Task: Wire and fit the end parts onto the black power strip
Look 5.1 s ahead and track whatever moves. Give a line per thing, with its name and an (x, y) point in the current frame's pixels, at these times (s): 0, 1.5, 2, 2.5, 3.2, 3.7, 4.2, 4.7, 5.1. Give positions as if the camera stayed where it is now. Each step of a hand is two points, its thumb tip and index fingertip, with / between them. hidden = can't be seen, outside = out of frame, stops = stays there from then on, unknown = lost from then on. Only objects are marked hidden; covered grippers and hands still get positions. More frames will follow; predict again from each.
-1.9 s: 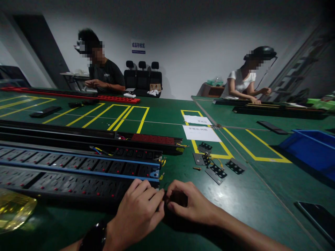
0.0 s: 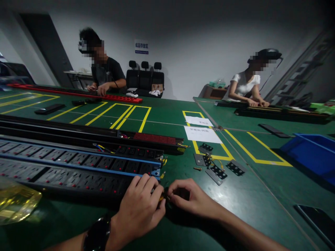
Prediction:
right hand: (170, 200)/(168, 200) (170, 189)/(167, 189) (169, 191)/(166, 188) (218, 168)/(216, 156) (210, 170)/(208, 168) (201, 178)/(198, 172) (196, 182)/(191, 172) (193, 183)/(188, 166) (208, 167)/(207, 154)

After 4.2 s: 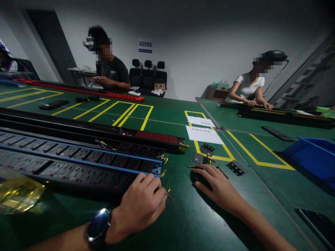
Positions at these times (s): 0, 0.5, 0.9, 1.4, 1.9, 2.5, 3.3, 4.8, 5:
black plastic end plate: (216, 175) (216, 175) (216, 175) (215, 175) (218, 175) (220, 173) (227, 173) (218, 174) (213, 177)
right hand: (197, 181)/(191, 171) (194, 182)/(189, 165) (210, 167)/(208, 154) (216, 168)/(211, 163) (221, 169)/(219, 170) (221, 166)/(216, 163) (224, 164)/(217, 156) (218, 162)/(210, 172) (212, 168)/(205, 167)

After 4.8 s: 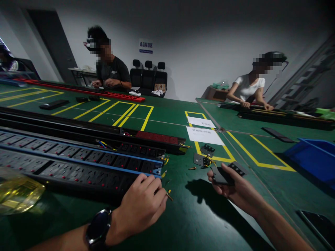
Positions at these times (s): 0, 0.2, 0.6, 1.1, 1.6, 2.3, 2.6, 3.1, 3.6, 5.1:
black plastic end plate: (222, 176) (216, 179) (212, 176) (214, 175) (207, 187) (205, 184) (207, 183) (210, 188) (201, 189) (193, 189)
right hand: (219, 163)/(211, 173) (213, 169)/(205, 168) (210, 176)/(205, 166) (208, 179)/(204, 168) (200, 189)/(189, 178) (202, 185)/(194, 180) (201, 183)/(195, 179) (203, 198)/(194, 175) (195, 191)/(198, 193) (190, 186)/(190, 191)

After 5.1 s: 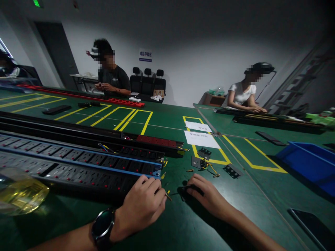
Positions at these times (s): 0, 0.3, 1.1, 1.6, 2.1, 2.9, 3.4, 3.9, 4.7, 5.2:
black plastic end plate: (191, 190) (178, 194) (171, 200) (171, 199) (169, 199) (170, 196) (169, 195) (170, 195) (168, 200) (168, 199)
left hand: (165, 196)/(162, 199) (164, 196)/(162, 199) (165, 197)/(162, 200) (168, 201)/(162, 200) (167, 203)/(162, 199) (164, 199)/(163, 201) (166, 199)/(162, 198) stops
right hand: (188, 187)/(188, 192) (181, 190)/(180, 195) (176, 200)/(174, 204) (175, 200)/(174, 202) (177, 199)/(172, 197) (175, 190)/(172, 193) (174, 190)/(171, 190) (173, 192)/(171, 190) (196, 173)/(194, 166) (211, 172)/(206, 166)

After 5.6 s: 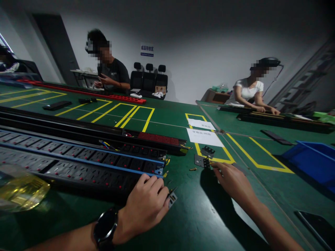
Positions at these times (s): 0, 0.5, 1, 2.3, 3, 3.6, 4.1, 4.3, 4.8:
short yellow-green wire: (218, 168) (223, 164) (213, 164) (209, 169) (205, 171) (203, 180) (193, 200) (191, 204) (189, 213)
left hand: (170, 198)/(164, 198) (170, 198)/(165, 198) (169, 198)/(165, 198) (170, 198)/(165, 198) (170, 198)/(165, 198) (170, 200)/(164, 198) (176, 206)/(177, 200) (176, 208)/(180, 210) (174, 210)/(178, 214)
right hand: (215, 168)/(210, 167) (221, 163)/(217, 157) (210, 163)/(208, 159) (197, 173)/(196, 162) (197, 174)/(198, 172) (194, 180)/(193, 180) (185, 208)/(184, 203) (184, 215)/(184, 208) (185, 217)/(182, 209)

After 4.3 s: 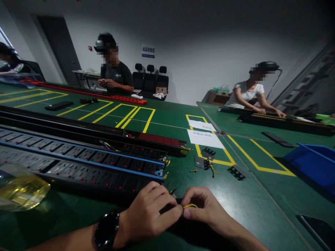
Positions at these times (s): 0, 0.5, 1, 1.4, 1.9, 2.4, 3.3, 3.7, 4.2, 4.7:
short yellow-green wire: (191, 206) (189, 215) (179, 193) (178, 196) (177, 189) (171, 191) stops
left hand: (176, 210)/(180, 212) (173, 212)/(178, 216) (168, 199)/(170, 204) (167, 200)/(170, 205) (167, 193)/(168, 198) (173, 165)/(168, 166) (161, 156)/(158, 158) (161, 158)/(158, 159) stops
right hand: (183, 217)/(184, 210) (185, 220)/(181, 211) (183, 208)/(180, 203) (190, 201)/(179, 196) (193, 184)/(187, 178) (188, 182)/(183, 180) (167, 164)/(163, 161) (167, 164)/(166, 165) (166, 162)/(164, 164) (166, 165)/(164, 162)

